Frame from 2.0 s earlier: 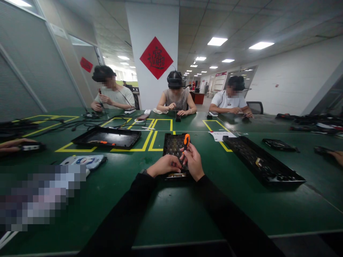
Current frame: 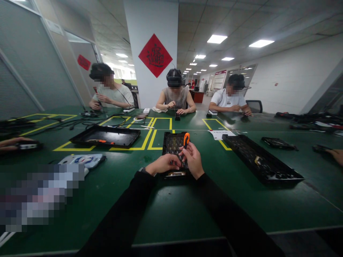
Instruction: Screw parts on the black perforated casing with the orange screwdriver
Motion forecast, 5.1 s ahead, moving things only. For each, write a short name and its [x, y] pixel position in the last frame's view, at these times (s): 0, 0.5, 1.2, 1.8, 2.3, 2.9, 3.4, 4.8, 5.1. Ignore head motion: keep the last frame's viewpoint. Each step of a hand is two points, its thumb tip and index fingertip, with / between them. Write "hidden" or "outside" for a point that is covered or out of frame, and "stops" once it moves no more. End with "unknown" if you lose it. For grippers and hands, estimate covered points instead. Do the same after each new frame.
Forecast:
left hand: [179, 169]/[180, 167] [179, 170]/[180, 168] [179, 169]/[180, 168] [180, 170]/[180, 167] [180, 170]/[179, 168] [180, 170]/[180, 168] [180, 170]/[179, 167] [165, 148]/[160, 154] [166, 151]/[161, 156]

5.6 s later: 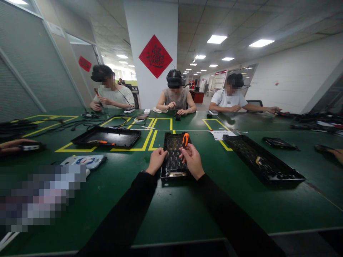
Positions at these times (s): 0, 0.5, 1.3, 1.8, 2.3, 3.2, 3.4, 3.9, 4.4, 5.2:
left hand: [167, 151]/[161, 156] [167, 151]/[162, 156] [176, 156]/[172, 158] [180, 169]/[182, 168] stops

